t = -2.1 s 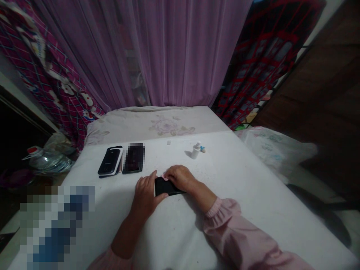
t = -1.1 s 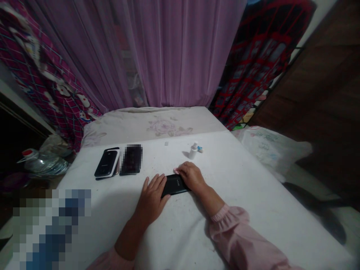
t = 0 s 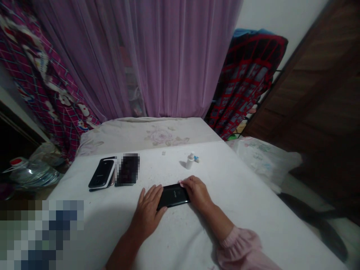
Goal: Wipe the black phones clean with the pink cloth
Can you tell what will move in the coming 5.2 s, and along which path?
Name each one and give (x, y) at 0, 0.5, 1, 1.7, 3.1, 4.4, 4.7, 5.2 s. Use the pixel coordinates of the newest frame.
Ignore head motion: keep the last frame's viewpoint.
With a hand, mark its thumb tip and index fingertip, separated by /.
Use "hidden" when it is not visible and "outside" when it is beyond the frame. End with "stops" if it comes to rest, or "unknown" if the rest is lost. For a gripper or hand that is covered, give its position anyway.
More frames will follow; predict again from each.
black phone: (171, 196) (172, 195) (172, 196) (172, 195) (174, 196) (168, 181) (165, 183) (173, 187)
pink cloth: (182, 184) (187, 184) (185, 187) (187, 192) (180, 184) (200, 184) (199, 184) (195, 185)
left hand: (163, 205)/(164, 188) (163, 205)/(163, 187) (165, 204)/(164, 187) (165, 203)/(164, 187) (160, 207)/(170, 200) (169, 191)/(165, 174) (172, 202)/(171, 188) (170, 196)/(167, 178)
right hand: (182, 183)/(179, 185) (189, 185)/(185, 186) (185, 187)/(181, 188) (188, 192)/(185, 192) (182, 185)/(178, 187) (200, 183)/(199, 183) (200, 184)/(199, 183) (198, 185)/(195, 185)

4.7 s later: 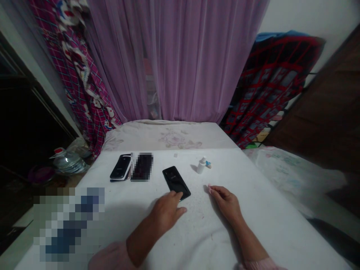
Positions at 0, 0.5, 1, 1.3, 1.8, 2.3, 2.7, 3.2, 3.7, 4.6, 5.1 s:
black phone: (176, 183) (183, 188) (186, 196) (185, 197) (187, 195) (188, 194) (187, 194) (185, 195) (184, 194) (186, 194) (186, 193)
pink cloth: (210, 189) (206, 189) (196, 187) (172, 183) (210, 184) (202, 190) (208, 198) (199, 185) (194, 180) (190, 189) (185, 183)
left hand: (181, 202)/(181, 189) (180, 197)/(178, 179) (174, 203)/(181, 197) (174, 202)/(181, 198) (182, 203)/(184, 190) (184, 201)/(184, 187) (183, 202)/(182, 187) (177, 201)/(174, 186) (174, 201)/(170, 185) (175, 202)/(172, 186) (176, 202)/(172, 187)
right hand: (211, 189)/(210, 188) (208, 190)/(205, 189) (196, 188)/(192, 188) (173, 183)/(169, 183) (208, 183)/(206, 183) (203, 190)/(200, 191) (208, 197)/(205, 198) (199, 185)/(198, 187) (195, 181)/(191, 183) (188, 200)/(180, 189) (180, 198)/(176, 185)

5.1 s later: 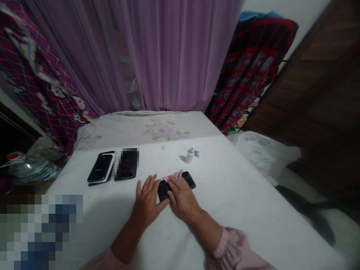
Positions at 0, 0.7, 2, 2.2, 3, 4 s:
pink cloth: (174, 176) (189, 171) (197, 175) (185, 180) (166, 175) (191, 176)
left hand: (166, 196)/(161, 182) (166, 196)/(161, 181) (167, 196)/(163, 180) (166, 197)/(163, 180) (161, 199)/(158, 180) (154, 189)/(154, 176)
right hand: (171, 192)/(165, 179) (184, 185)/(179, 174) (191, 186)/(188, 175) (179, 194)/(174, 182) (160, 185)/(155, 181) (191, 183)/(183, 182)

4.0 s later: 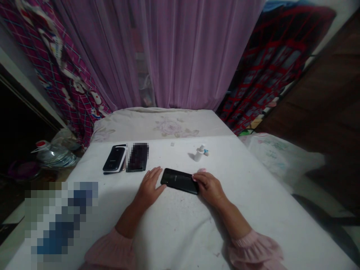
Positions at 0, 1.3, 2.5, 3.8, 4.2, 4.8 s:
black phone: (180, 181) (177, 186) (176, 183) (172, 185) (165, 179) (172, 179)
pink cloth: (199, 173) (183, 166) (179, 165) (196, 174) (195, 171) (186, 177)
left hand: (163, 183)/(162, 170) (174, 202)/(179, 179) (171, 192)/(171, 177) (165, 193)/(167, 177) (169, 191)/(158, 176) (176, 185)/(174, 165)
right hand: (199, 180)/(191, 179) (184, 167)/(181, 167) (182, 166)/(180, 166) (196, 171)/(194, 170) (195, 175)/(192, 170) (191, 180)/(186, 175)

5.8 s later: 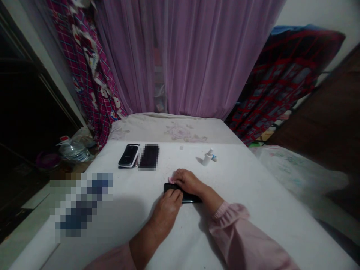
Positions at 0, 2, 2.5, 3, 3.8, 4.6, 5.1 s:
black phone: (183, 194) (187, 187) (187, 186) (188, 187) (177, 188) (181, 190) (179, 185)
pink cloth: (171, 179) (208, 184) (174, 183) (178, 188) (186, 199) (178, 168) (198, 178)
left hand: (178, 200)/(183, 195) (176, 196)/(173, 178) (172, 198)/(170, 180) (172, 198)/(170, 180) (168, 181)/(170, 178) (185, 208)/(180, 182) (172, 196)/(172, 177)
right hand: (172, 181)/(170, 184) (208, 186)/(203, 185) (173, 188)/(169, 189) unknown

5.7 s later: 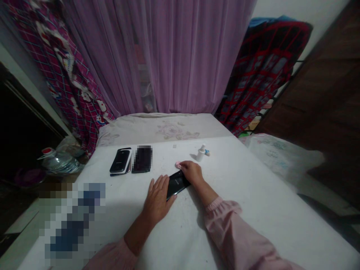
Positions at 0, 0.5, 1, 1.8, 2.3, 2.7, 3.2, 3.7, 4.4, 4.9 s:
black phone: (175, 184) (175, 185) (175, 187) (175, 188) (175, 180) (186, 190) (188, 187) (188, 188) (192, 188) (185, 190)
pink cloth: (178, 165) (178, 164) (190, 175) (191, 175) (202, 176) (195, 176) (180, 176) (179, 166) (209, 179) (200, 180)
left hand: (173, 194)/(170, 177) (173, 194)/(170, 178) (169, 197)/(176, 192) (169, 196)/(175, 194) (175, 190)/(166, 178) (183, 214)/(185, 199) (188, 209)/(190, 198) (188, 211)/(190, 198) (187, 197)/(191, 173) (175, 200)/(172, 185)
right hand: (180, 166)/(178, 165) (181, 167)/(177, 166) (191, 176)/(189, 176) (190, 176)/(189, 179) (201, 171)/(199, 167) (197, 176)/(194, 173) (180, 177)/(176, 176) (179, 167)/(178, 168) (209, 174)/(207, 175) (202, 177)/(198, 175)

